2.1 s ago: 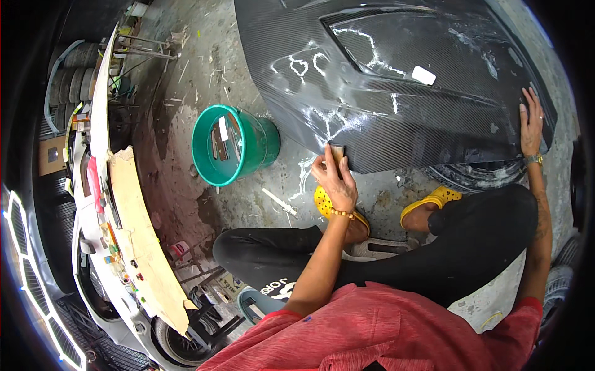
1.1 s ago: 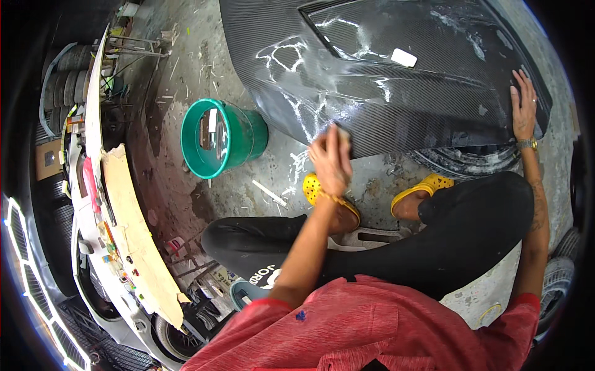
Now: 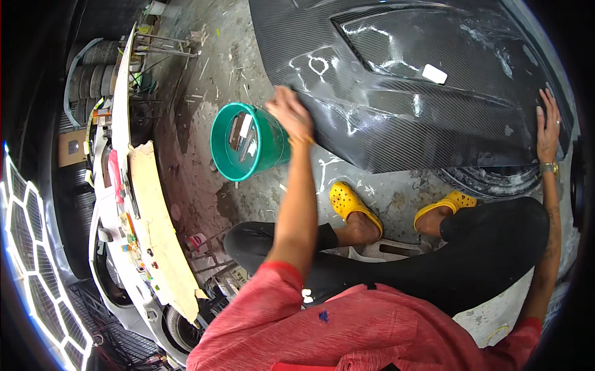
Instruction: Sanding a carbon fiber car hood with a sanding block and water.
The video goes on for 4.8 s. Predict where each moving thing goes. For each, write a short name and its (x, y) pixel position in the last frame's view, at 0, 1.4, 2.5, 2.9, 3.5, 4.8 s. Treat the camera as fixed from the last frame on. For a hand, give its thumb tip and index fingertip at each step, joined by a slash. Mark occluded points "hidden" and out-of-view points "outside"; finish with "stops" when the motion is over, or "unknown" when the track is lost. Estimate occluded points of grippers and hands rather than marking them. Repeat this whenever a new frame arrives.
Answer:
wooden sanding block with black sandpaper: (289, 95) (293, 104) (292, 92) (329, 109) (299, 90) hidden
left hand: (298, 99)/(285, 88) (300, 109)/(288, 99) (304, 97)/(291, 90) (335, 112)/(320, 99) (314, 84)/(297, 78) (255, 141)/(254, 143)

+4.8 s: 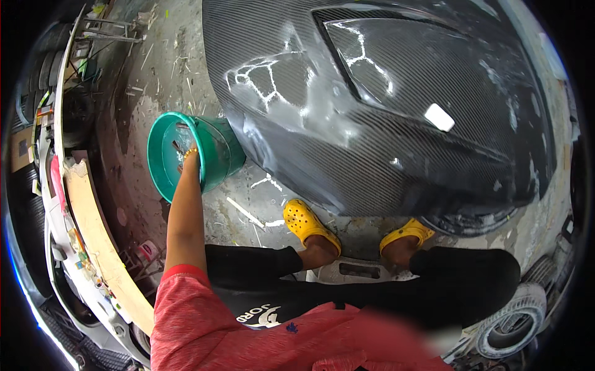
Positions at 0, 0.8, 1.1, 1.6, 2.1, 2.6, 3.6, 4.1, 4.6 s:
wooden sanding block with black sandpaper: hidden hidden hidden (338, 188) (350, 196) (316, 182) (279, 193) (328, 248) (328, 237)
white soap bar: (439, 117) (439, 117) (439, 117) (439, 117) (439, 117) (439, 117) (439, 117) (434, 107) (447, 107)
left hand: (198, 144)/(197, 145) (192, 167)/(190, 167) (183, 145)/(176, 153) (333, 181)/(312, 177) (341, 187)/(323, 178) (319, 185)/(301, 177) (255, 187)/(263, 176) (305, 235)/(317, 226) (309, 226)/(317, 216)
right hand: (406, 224)/(411, 215) (418, 229)/(420, 221) (458, 234)/(459, 225) (536, 185)/(531, 172) (513, 88)/(517, 66) (510, 84)/(512, 60) (509, 81)/(512, 58) (438, 92)/(438, 63) (440, 89)/(435, 70)

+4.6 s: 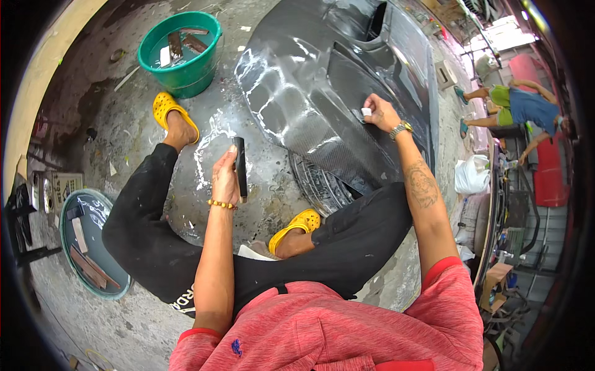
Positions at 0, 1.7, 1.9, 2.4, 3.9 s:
wooden sanding block with black sandpaper: (240, 169) (246, 165) (255, 160) (82, 183) (302, 134)
white soap bar: (367, 113) (295, 136) (305, 149) (392, 117) (391, 129)
left hand: (234, 147)/(241, 147) (241, 143)/(247, 142) (246, 141)/(249, 140) (59, 169)/(66, 157) (300, 126)/(299, 109)
right hand: (364, 115)/(366, 105) (301, 145)/(299, 133) (318, 150)/(316, 138) (390, 119)/(394, 109) (412, 160)/(423, 151)

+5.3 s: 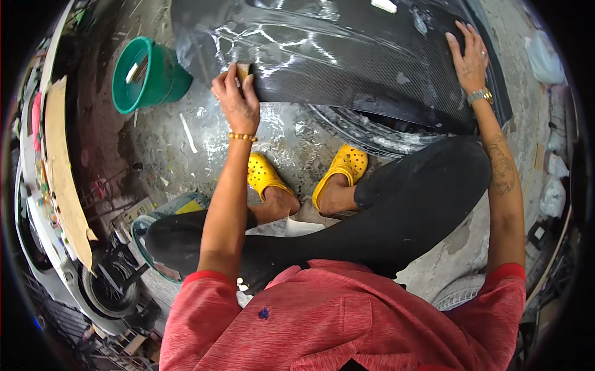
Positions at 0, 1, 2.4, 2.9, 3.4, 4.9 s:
wooden sanding block with black sandpaper: (243, 76) (291, 92) (221, 98) (258, 95) (256, 88) (334, 107)
left hand: (269, 78)/(262, 65) (325, 107)/(349, 87) (226, 99)/(213, 89) (281, 102)/(268, 85) (281, 97)/(277, 75) (335, 123)/(366, 115)
right hand: (449, 39)/(459, 22) (459, 82)/(469, 58) (403, 127)/(378, 96) (418, 94)/(409, 62) (421, 85)/(416, 55) (422, 83)/(424, 50)

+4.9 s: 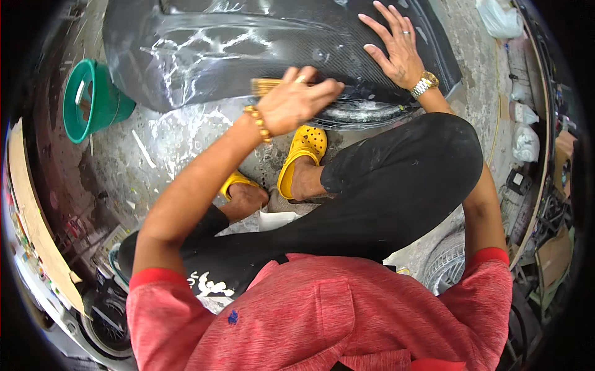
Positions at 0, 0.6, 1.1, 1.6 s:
wooden sanding block with black sandpaper: (281, 89) (281, 88) (289, 85) (259, 93)
left hand: (285, 105)/(315, 91) (313, 103)/(342, 89) (311, 100)/(342, 89) (298, 107)/(324, 88)
right hand: (369, 47)/(367, 14) (430, 66)/(439, 45) stops

